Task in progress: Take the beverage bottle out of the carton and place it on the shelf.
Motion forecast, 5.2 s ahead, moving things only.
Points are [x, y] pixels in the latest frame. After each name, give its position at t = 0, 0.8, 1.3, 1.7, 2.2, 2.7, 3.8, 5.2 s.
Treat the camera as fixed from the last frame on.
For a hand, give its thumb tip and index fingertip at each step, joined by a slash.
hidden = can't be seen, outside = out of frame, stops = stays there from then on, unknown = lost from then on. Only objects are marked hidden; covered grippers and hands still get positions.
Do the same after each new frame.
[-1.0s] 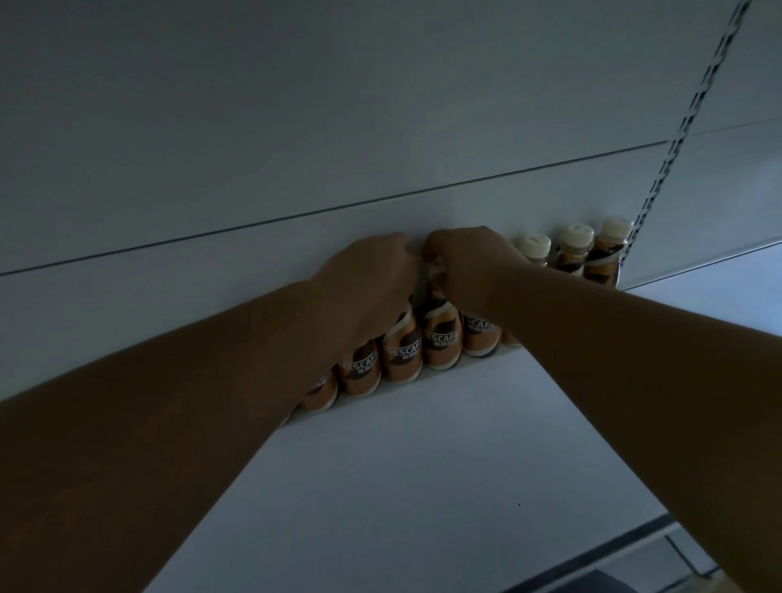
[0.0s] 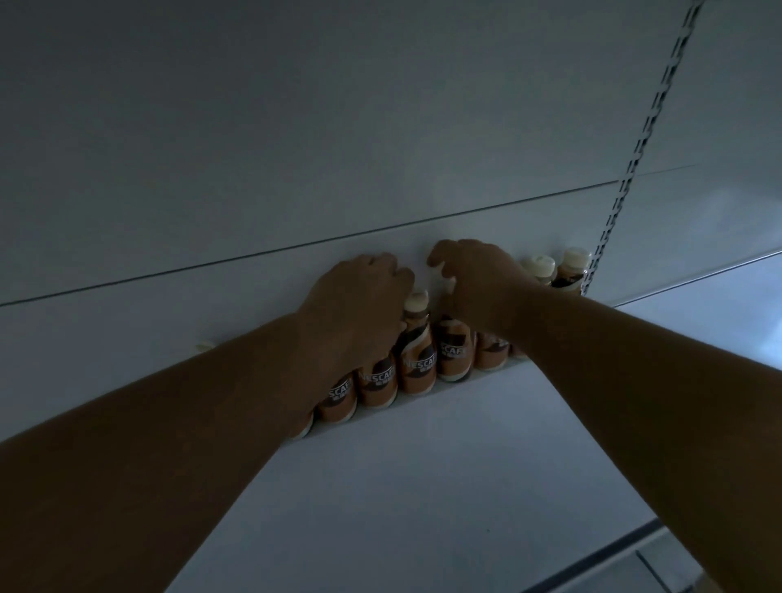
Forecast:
Nescafe coffee bottle: [492, 342] [524, 316] [514, 321] [512, 322] [518, 328] [518, 328] [554, 315] [508, 333]
Nescafe coffee bottle: [535, 281] [535, 281] [535, 281] [535, 281] [535, 281] [535, 281] [606, 292] [593, 301]
Nescafe coffee bottle: [568, 279] [568, 279] [568, 279] [568, 279] [568, 279] [568, 279] [568, 279] [564, 306]
left hand: [408, 314]/[405, 280] [481, 291]/[462, 278] [466, 294]/[464, 281] [474, 290]/[468, 278] [424, 297]/[423, 290] [454, 293]/[450, 273] [566, 267]/[553, 262] [558, 267]/[550, 257]
right hand: [439, 295]/[427, 258] [494, 275]/[495, 255] [491, 274]/[489, 263] [493, 277]/[494, 265] [467, 285]/[461, 277] [515, 267]/[503, 260] [569, 258]/[577, 243] [574, 259]/[565, 243]

